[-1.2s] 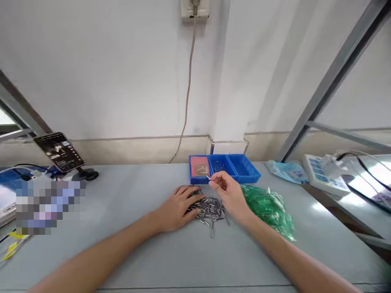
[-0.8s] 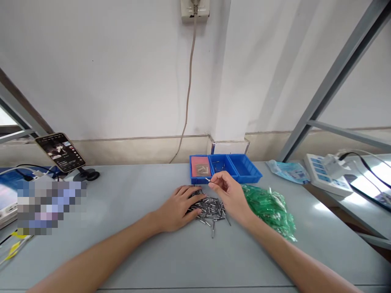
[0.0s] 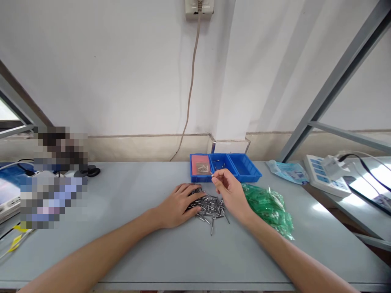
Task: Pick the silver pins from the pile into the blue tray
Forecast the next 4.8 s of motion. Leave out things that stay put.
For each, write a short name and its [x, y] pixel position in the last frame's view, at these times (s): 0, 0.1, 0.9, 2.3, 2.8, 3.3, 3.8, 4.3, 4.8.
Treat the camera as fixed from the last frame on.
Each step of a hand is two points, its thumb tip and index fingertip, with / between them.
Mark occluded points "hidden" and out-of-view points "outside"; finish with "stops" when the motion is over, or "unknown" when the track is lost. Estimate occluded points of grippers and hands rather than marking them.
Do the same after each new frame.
silver pin: [213, 175] [210, 175] [212, 171] [213, 173] [212, 173] [212, 172] [208, 176] [204, 181] [212, 172]
right hand: [213, 176]/[213, 178] [213, 178]/[213, 179] [215, 174]/[213, 180] [212, 175]/[214, 178] [213, 176]/[212, 179] [214, 176]/[212, 179] [211, 179]/[212, 180] [207, 184]/[209, 186] [215, 176]/[212, 181]

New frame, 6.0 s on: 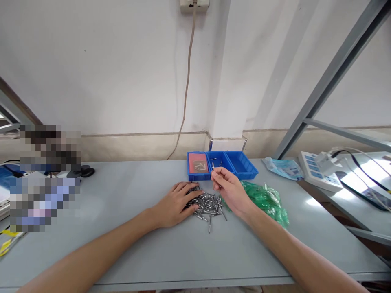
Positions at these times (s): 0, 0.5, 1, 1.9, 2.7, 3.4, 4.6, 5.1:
silver pin: hidden hidden hidden hidden [205, 183] [206, 184] [207, 174] [209, 169]
right hand: [213, 172]/[213, 175] [220, 166]/[219, 174] [206, 185]/[206, 187] [203, 193]/[205, 195] [208, 182]/[208, 186] [208, 177]/[210, 182] [208, 176]/[214, 180] [212, 173]/[208, 172]

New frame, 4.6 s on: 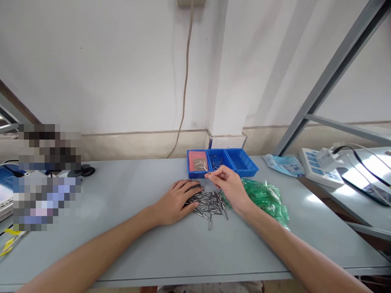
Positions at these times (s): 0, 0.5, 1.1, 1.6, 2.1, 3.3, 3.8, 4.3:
right hand: [208, 174]/[214, 178] [211, 171]/[208, 170] stops

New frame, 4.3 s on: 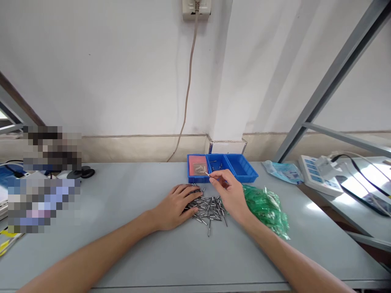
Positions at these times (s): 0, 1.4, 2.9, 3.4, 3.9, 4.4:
silver pin: [207, 174] [206, 175] [205, 178] [215, 170] hidden hidden
left hand: [198, 209]/[206, 195] [198, 209]/[206, 194] [202, 219]/[203, 192] [201, 219]/[202, 192] [200, 214]/[204, 192] [199, 212]/[202, 192]
right hand: [212, 178]/[210, 177] [213, 178]/[210, 179] [210, 180]/[208, 182] [217, 171]/[217, 180] [216, 172]/[214, 173] [208, 186]/[206, 187]

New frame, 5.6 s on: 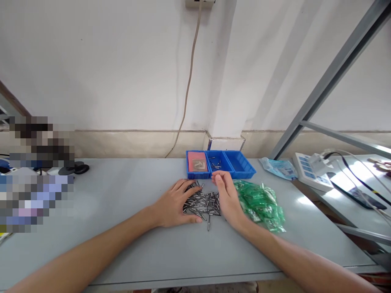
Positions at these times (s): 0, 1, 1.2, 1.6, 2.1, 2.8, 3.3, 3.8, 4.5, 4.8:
left hand: [202, 224]/[202, 189] [208, 237]/[204, 187] [209, 234]/[203, 186] [207, 232]/[199, 184] [206, 234]/[198, 183] [209, 234]/[201, 184] [209, 228]/[200, 185] [208, 225]/[203, 187] [204, 213]/[202, 191] [203, 212]/[201, 186]
right hand: [219, 175]/[214, 175] [216, 181]/[209, 181] [215, 180]/[208, 182] [208, 223]/[210, 185] [207, 225]/[208, 184] [205, 222]/[200, 185] [205, 218]/[200, 187] [205, 215]/[200, 190] [205, 209]/[203, 187] [207, 206]/[201, 191]

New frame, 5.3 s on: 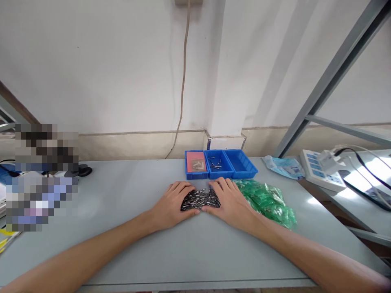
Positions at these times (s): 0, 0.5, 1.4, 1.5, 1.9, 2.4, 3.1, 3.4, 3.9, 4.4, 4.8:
left hand: [200, 212]/[198, 191] [200, 211]/[200, 194] [197, 206]/[197, 200] [196, 206]/[196, 200] [196, 206]/[196, 200] [196, 206]/[195, 200] [196, 206]/[196, 200] [202, 224]/[197, 200] [192, 207]/[198, 198] stops
right hand: [203, 207]/[208, 187] [204, 205]/[201, 195] [205, 204]/[200, 198] [205, 204]/[202, 197] [207, 198]/[206, 198] [211, 193]/[207, 194] [215, 185]/[216, 188] [214, 185]/[215, 187] [218, 181]/[214, 187] stops

